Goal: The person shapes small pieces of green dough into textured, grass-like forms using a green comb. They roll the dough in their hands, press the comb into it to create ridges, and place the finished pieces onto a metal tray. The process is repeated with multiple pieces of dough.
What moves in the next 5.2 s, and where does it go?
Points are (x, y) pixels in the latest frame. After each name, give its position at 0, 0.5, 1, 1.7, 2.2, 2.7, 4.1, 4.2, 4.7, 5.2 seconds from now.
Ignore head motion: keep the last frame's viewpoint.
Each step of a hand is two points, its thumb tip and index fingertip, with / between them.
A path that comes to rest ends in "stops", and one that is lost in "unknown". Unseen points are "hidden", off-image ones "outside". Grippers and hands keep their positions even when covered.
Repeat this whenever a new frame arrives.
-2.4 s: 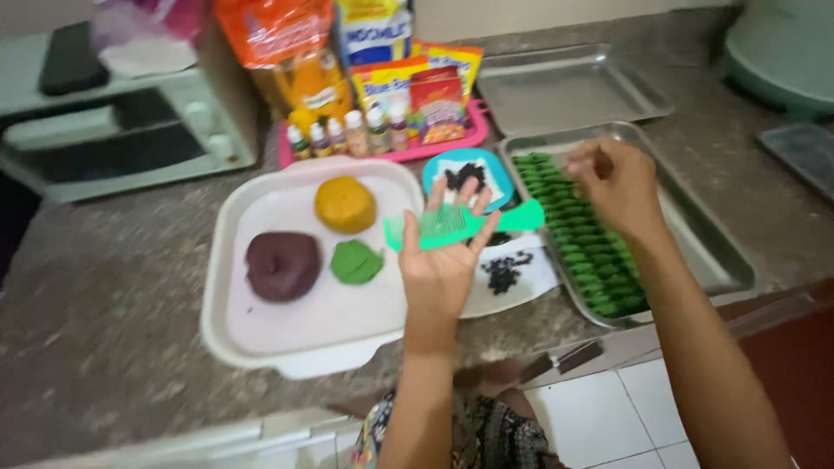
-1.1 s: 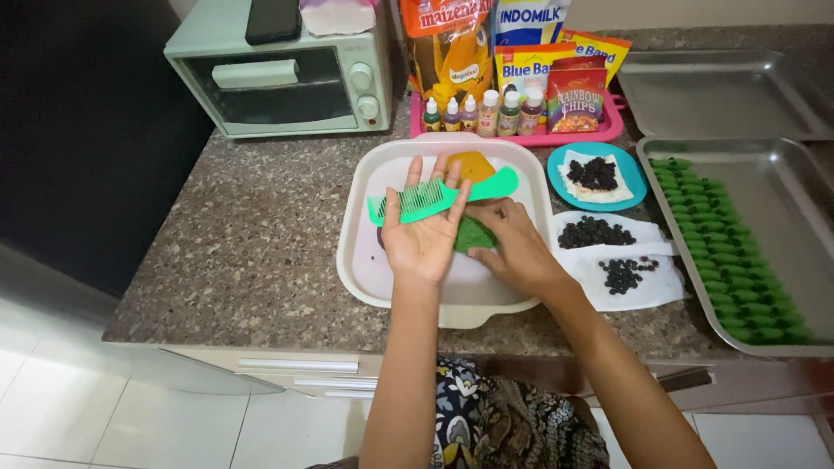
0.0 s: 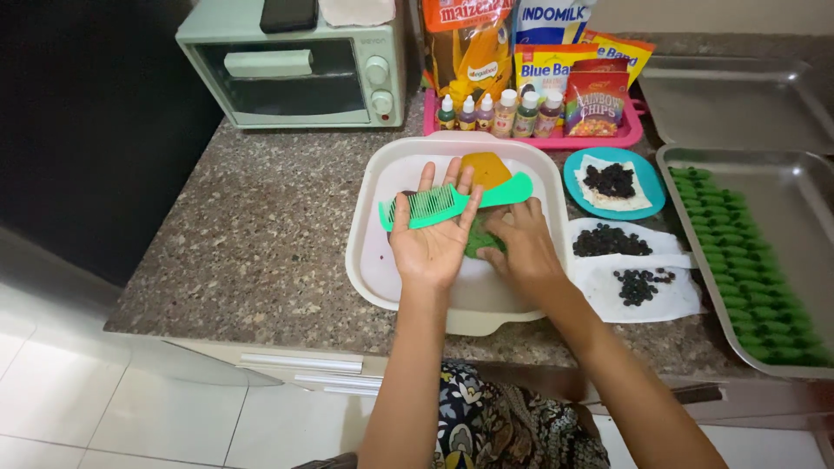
small green dough piece: hidden (486, 240) (443, 248) stops
left hand: (401, 192)/(430, 164) (410, 190)/(442, 164) (420, 189)/(443, 167) (414, 191)/(435, 166) (412, 195)/(433, 170) (412, 194)/(432, 170) (423, 195)/(438, 166) stops
right hand: (479, 252)/(484, 234) (484, 250)/(479, 227) (498, 265)/(474, 256) (475, 248)/(479, 228) (483, 248)/(485, 234) (488, 251)/(494, 246) (513, 266)/(501, 253) (505, 257)/(502, 234) (480, 249)/(474, 233) (498, 261)/(499, 252)

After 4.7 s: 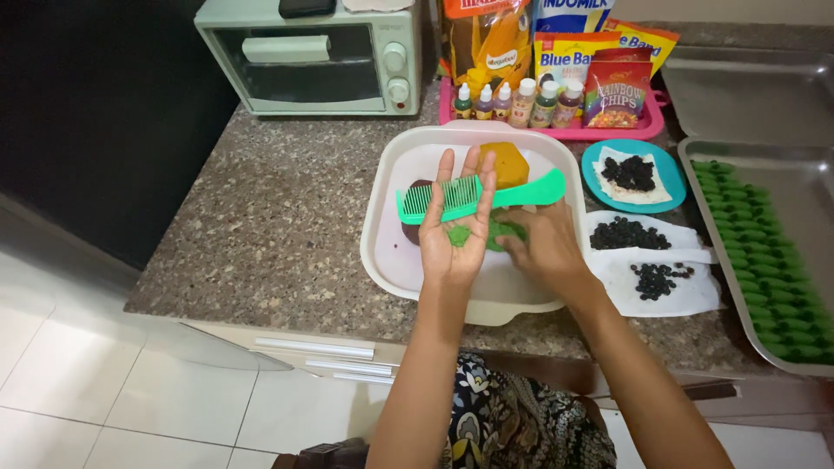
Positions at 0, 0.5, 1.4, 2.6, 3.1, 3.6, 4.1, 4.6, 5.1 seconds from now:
green plastic comb: (481, 195) (483, 197) (502, 211) (510, 220) (510, 225) (523, 228) (502, 227) (508, 230) (509, 229)
small green dough piece: (457, 236) (459, 236) hidden hidden hidden hidden hidden hidden (486, 254)
left hand: (436, 183)/(450, 154) (438, 184)/(452, 154) (461, 190)/(485, 158) (441, 176)/(492, 155) (453, 180)/(495, 161) (460, 210)/(467, 153) (437, 180)/(493, 173) (416, 226)/(446, 185) (435, 196)/(486, 175)
right hand: (497, 239)/(491, 223) (516, 251)/(517, 242) (466, 255)/(464, 255) (444, 183)/(445, 126) (463, 192)/(463, 135) (452, 173)/(460, 117) (532, 210)/(517, 153) (442, 201)/(487, 167) (469, 170)/(470, 121)

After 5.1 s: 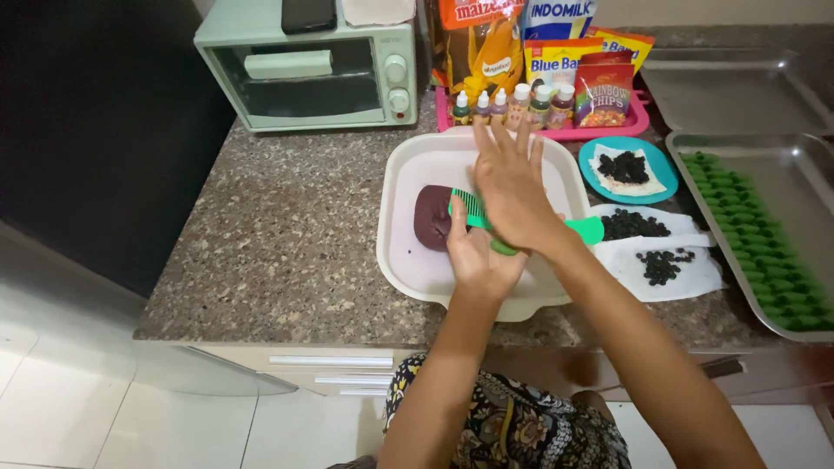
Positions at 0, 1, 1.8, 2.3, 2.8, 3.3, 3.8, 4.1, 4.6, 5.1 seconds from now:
green plastic comb: (525, 220) (525, 218) (521, 215) (524, 219) (528, 217) (531, 221) (538, 226) (553, 230) (578, 238) (583, 225)
small green dough piece: (503, 246) hidden (508, 204) (506, 212) (511, 209) (516, 206) (521, 203) (536, 208) (569, 217) (552, 209)
left hand: (452, 193)/(500, 170) (465, 183)/(514, 163) (489, 190)/(513, 170) (480, 192)/(506, 168) (478, 184)/(523, 166) (488, 191)/(521, 175) (500, 193)/(529, 172) (513, 195)/(548, 181) (542, 202)/(569, 190) (536, 198)/(565, 180)
right hand: (480, 168)/(479, 121) (490, 133)/(490, 99) (522, 134)/(508, 106) (496, 213)/(494, 200) (489, 158)/(485, 141) (500, 127)/(500, 133) (525, 215)/(531, 195) (543, 217)/(549, 205) (588, 229)/(595, 212) (693, 275)/(689, 266)

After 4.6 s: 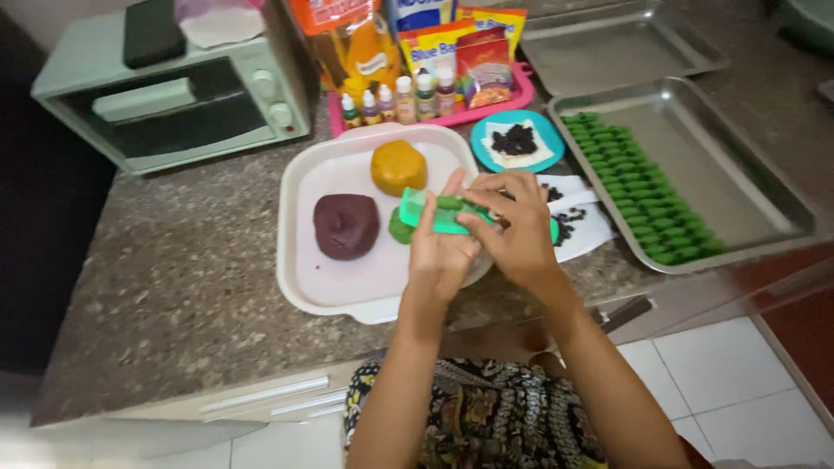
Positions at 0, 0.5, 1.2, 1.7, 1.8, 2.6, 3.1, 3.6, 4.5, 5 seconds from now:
green plastic comb: (473, 220) (474, 207) (477, 206) (472, 206) (474, 207) (485, 210) (493, 215) (487, 212) (462, 202) (468, 204)
small green dough piece: (452, 203) (442, 197) (445, 195) (442, 196) (443, 197) (456, 199) (472, 195) (473, 198) (433, 192) (442, 192)
left hand: (430, 192)/(457, 174) (423, 189)/(448, 166) (426, 189)/(450, 165) (421, 189)/(446, 164) (422, 189)/(448, 164) (436, 188)/(462, 165) (452, 190)/(475, 168) (452, 187)/(475, 162) (412, 186)/(433, 157) (421, 186)/(444, 157)
right hand: (462, 214)/(464, 196) (573, 234)/(567, 227) (568, 233)/(545, 223) (561, 238)/(539, 233) (560, 240)/(543, 233) (535, 232)/(534, 227) (466, 204)/(467, 200) (481, 196)/(486, 177) (538, 246)/(533, 242) (536, 242)/(535, 240)

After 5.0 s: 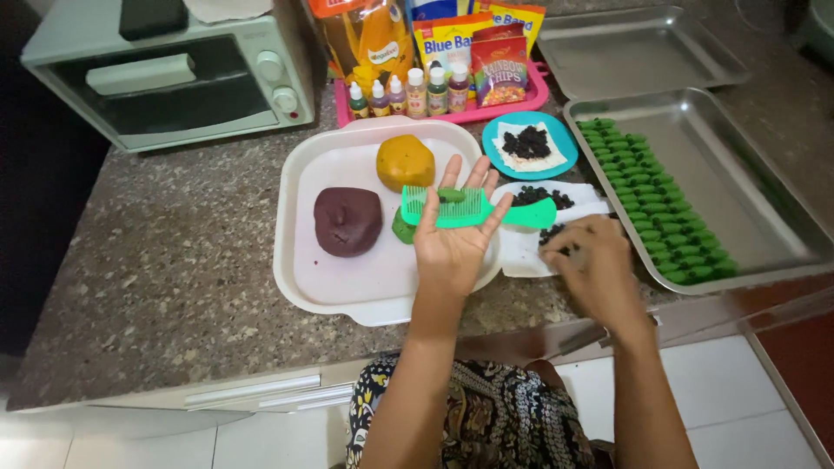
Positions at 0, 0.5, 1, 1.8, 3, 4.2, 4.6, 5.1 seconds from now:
green plastic comb: (478, 210) (487, 219) (488, 217) (523, 217) (614, 217) (614, 210) (519, 184) (385, 201)
small green dough piece: (451, 195) (469, 200) (470, 200) (512, 200) (640, 130) (632, 137) hidden hidden
left hand: (430, 187)/(456, 159) (452, 187)/(481, 165) (452, 177)/(481, 168) (484, 187)/(518, 164) (561, 186)/(596, 169) (558, 182)/(594, 160) (452, 162)/(493, 126) (318, 192)/(347, 158)
right hand: (546, 255)/(545, 252) (468, 196)/(468, 193) (473, 196)/(463, 190) (520, 208)/(519, 181) (649, 133)/(649, 126) (670, 110)/(666, 108) (670, 105)/(667, 87) (450, 236)/(441, 216)

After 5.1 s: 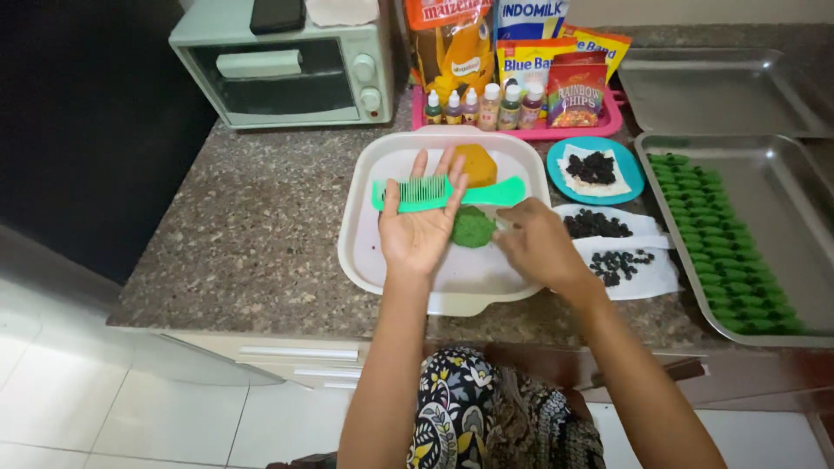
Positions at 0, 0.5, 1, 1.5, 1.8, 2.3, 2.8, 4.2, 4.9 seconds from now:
green plastic comb: (448, 194) (452, 195) (456, 197) (452, 193) (466, 192) (473, 209) (464, 211) (429, 213) (468, 234)
small green dough piece: hidden hidden hidden hidden (498, 227) (450, 242) (438, 247) (408, 256) (444, 270)
left hand: (391, 177)/(422, 151) (397, 177)/(427, 152) (403, 181)/(433, 156) (396, 177)/(424, 152) (415, 173)/(445, 149) (428, 185)/(464, 165) (419, 188)/(451, 168) (374, 210)/(399, 180) (416, 214)/(449, 189)
right hand: (502, 236)/(497, 216) (485, 241)/(485, 225) (489, 238)/(491, 236) (494, 245)/(500, 242) (501, 230)/(493, 230) (449, 237)/(438, 229) (436, 250)/(442, 246) (493, 216)/(484, 219) (508, 222)/(509, 214)

